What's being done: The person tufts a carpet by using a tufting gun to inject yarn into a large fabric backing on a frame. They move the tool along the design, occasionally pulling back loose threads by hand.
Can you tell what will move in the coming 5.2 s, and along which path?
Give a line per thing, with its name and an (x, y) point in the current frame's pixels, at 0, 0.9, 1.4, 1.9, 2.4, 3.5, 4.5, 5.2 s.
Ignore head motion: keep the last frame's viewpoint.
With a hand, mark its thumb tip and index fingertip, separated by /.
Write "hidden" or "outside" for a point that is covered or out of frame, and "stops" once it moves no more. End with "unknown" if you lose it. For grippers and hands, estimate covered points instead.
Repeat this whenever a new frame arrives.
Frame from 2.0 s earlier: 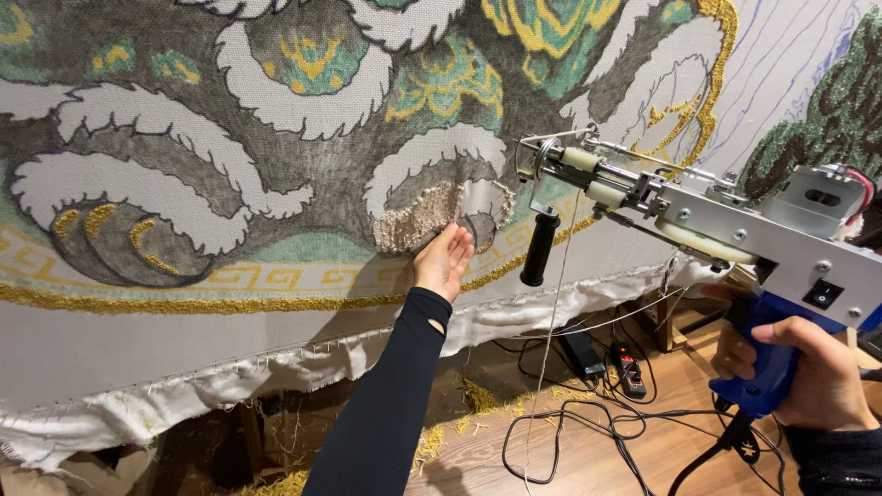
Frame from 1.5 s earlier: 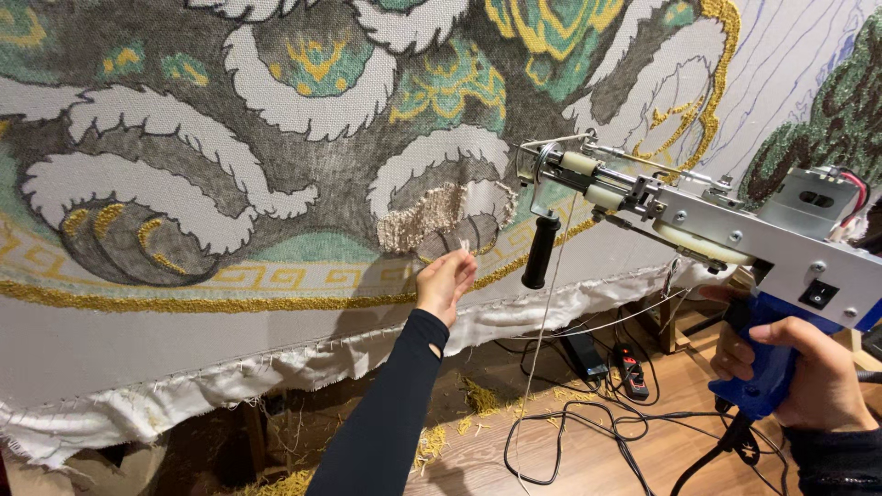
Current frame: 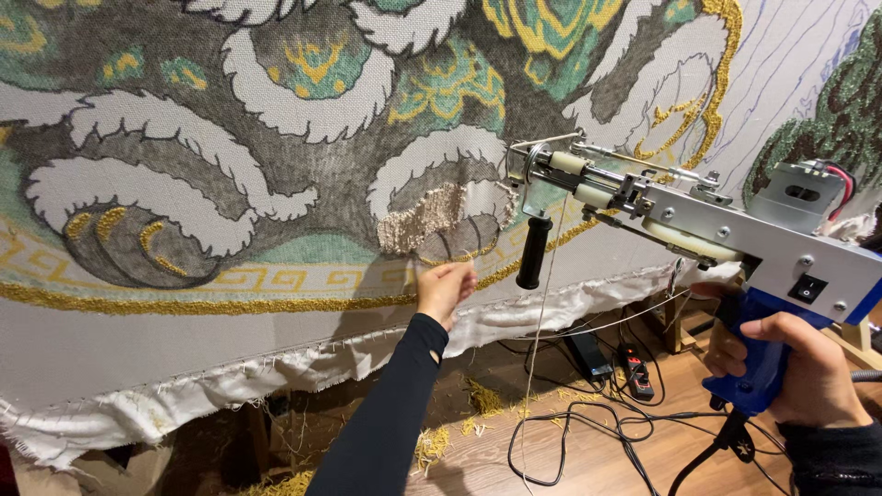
blue and silver tufting gun: (728, 244) (727, 244) (719, 242) (714, 241) (711, 240) (710, 240) (660, 276) (617, 283)
left hand: (469, 267)/(471, 268) (454, 231)/(456, 233) (451, 243)/(451, 239) (452, 224)/(455, 223) (452, 234)/(456, 236) (451, 244)/(456, 245) (528, 270)/(537, 270) (514, 280)/(511, 287)
right hand: (753, 325)/(696, 294) (755, 326)/(696, 293) (743, 322)/(712, 320) (741, 323)/(701, 311) (744, 324)/(698, 303) (743, 326)/(725, 334) (690, 348)/(647, 329) (640, 350)/(608, 336)

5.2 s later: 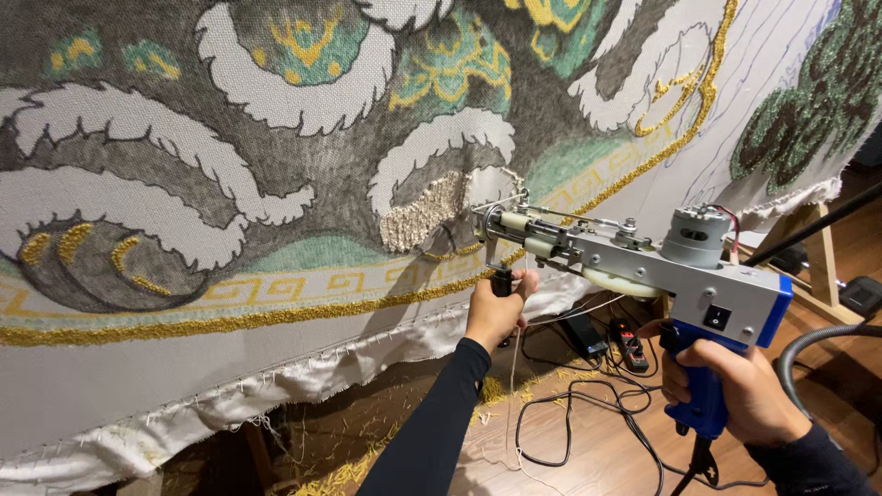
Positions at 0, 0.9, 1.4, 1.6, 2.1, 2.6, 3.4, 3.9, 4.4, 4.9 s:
blue and silver tufting gun: (655, 277) (637, 272) (614, 271) (606, 273) (654, 277) (645, 274) (580, 272) (574, 290) (569, 282) (564, 280)
left hand: (536, 276)/(527, 281) (527, 273)/(521, 269) (512, 267)/(507, 267) (506, 262)/(502, 265) (527, 268)/(525, 277) (522, 266)/(523, 271) (486, 261)/(478, 287) (480, 262)/(463, 281) (440, 249)/(427, 249) (439, 250)/(425, 247)
right hand: (691, 352)/(648, 334) (670, 349)/(635, 335) (636, 344)/(610, 335) (628, 346)/(604, 340) (686, 350)/(646, 332) (676, 346)/(644, 333) (600, 342)/(598, 348) (600, 368)/(597, 363) (578, 346)/(571, 342) (570, 347)/(563, 342)

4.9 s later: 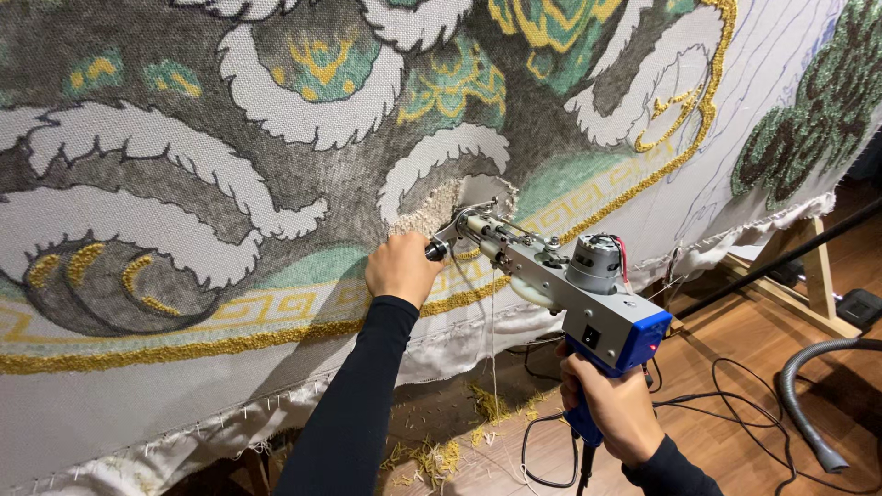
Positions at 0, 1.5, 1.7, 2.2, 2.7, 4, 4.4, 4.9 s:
blue and silver tufting gun: (564, 292) (568, 273) (571, 271) (573, 268) (638, 270) (640, 285) (629, 281) (591, 276)
left hand: (440, 263)/(426, 260) (437, 237)/(426, 232) (440, 235)/(425, 226) (444, 228)/(426, 225) (530, 261)/(526, 252) (528, 298)/(537, 298) (524, 288)/(524, 293) (499, 277)/(497, 278)
right hand: (570, 358)/(563, 353) (577, 340)/(568, 337) (578, 338)/(568, 333) (584, 340)/(568, 324) (668, 348)/(659, 344) (679, 361)/(650, 344) (662, 353)/(659, 349) (616, 342)/(611, 345)

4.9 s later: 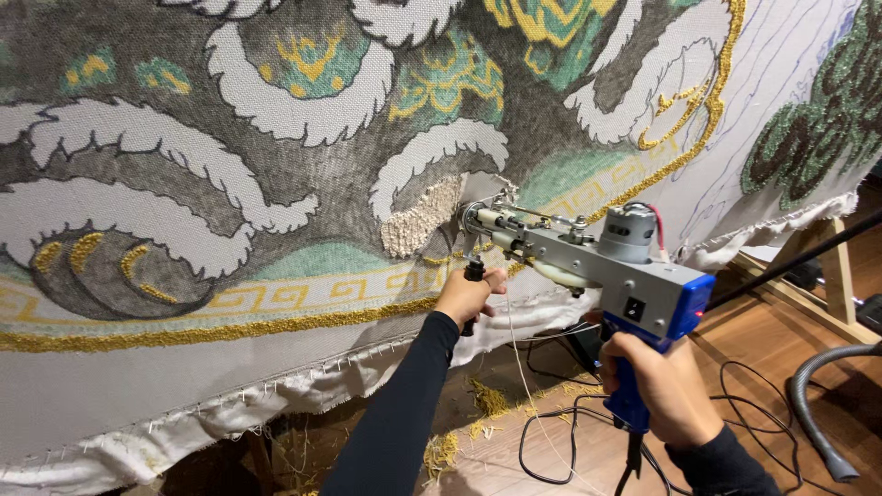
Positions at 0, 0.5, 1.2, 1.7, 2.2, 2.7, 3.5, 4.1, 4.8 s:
blue and silver tufting gun: (593, 271) (563, 283) (573, 266) (584, 255) (604, 247) (652, 253) (715, 277) (650, 282) (637, 277)
left hand: (501, 272)/(501, 274) (460, 261)/(445, 273) (462, 245)/(449, 264) (466, 233)/(452, 252) (488, 234)/(482, 251) (531, 243)/(541, 243) (568, 262)/(563, 271) (529, 292)/(539, 293) (520, 287)/(529, 287)
right hand: (615, 338)/(611, 342) (573, 346)/(562, 343) (579, 334)/(573, 342) (586, 325)/(575, 323) (614, 321)/(590, 306) (688, 341)/(658, 320) (754, 372)/(699, 336) (698, 369)/(654, 342) (679, 357)/(643, 340)

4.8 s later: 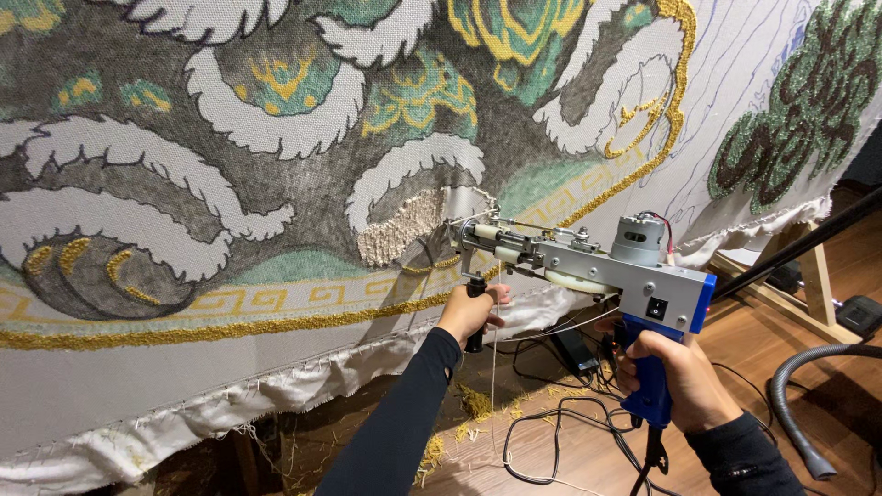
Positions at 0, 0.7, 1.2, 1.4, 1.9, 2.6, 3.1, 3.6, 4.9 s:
blue and silver tufting gun: (602, 276) (562, 275) (542, 272) (545, 272) (550, 267) (550, 260) (553, 252) (574, 251) (616, 265)
left hand: (497, 289)/(507, 289) (482, 269)/(481, 274) (464, 271)/(462, 274) (458, 265)/(452, 277) (462, 257)/(455, 278) (462, 248)/(459, 260) (461, 239)/(455, 251) (483, 243)/(475, 244) (515, 284)/(521, 288)
right hand: (637, 349)/(606, 334) (587, 344)/(579, 340) (565, 332)/(561, 326) (561, 334)/(553, 334) (561, 328)/(552, 327) (561, 324)/(552, 321) (560, 316)/(549, 312) (589, 318)/(568, 307) (652, 337)/(624, 327)

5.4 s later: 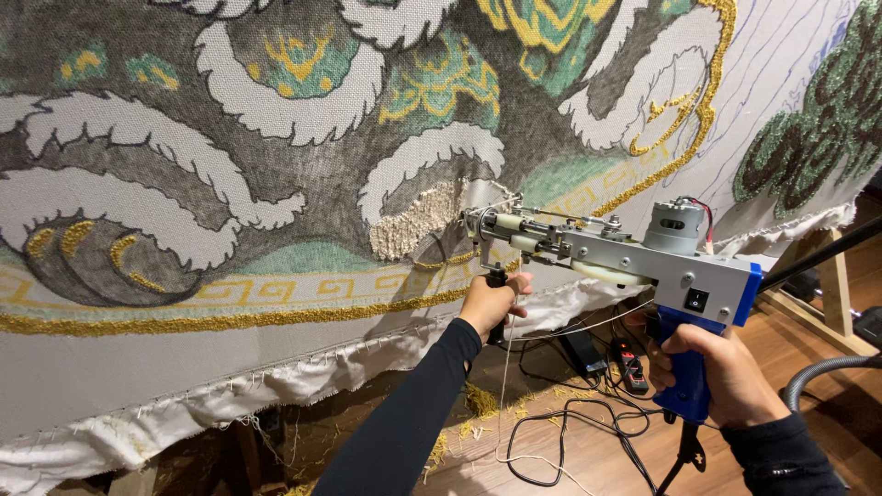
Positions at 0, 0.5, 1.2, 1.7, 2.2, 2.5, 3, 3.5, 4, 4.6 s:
blue and silver tufting gun: (637, 266) (615, 259) (569, 260) (573, 254) (578, 248) (584, 246) (645, 249) (714, 265) (654, 268) (628, 260)
left hand: (527, 277)/(525, 281) (512, 270)/(513, 273) (479, 254)/(472, 269) (480, 245)/(475, 257) (481, 233)/(476, 245) (482, 230)/(478, 235) (529, 251)/(527, 242) (567, 268)/(568, 263) (544, 275)/(543, 278) (531, 271)/(525, 266)
right hand: (673, 343)/(641, 330) (642, 332)/(640, 335) (581, 331)/(580, 335) (581, 323)/(570, 326) (587, 314)/(576, 321) (587, 315)/(573, 318) (676, 340)/(652, 319) (752, 357)/(693, 319) (693, 347)/(659, 330) (658, 337)/(655, 333)

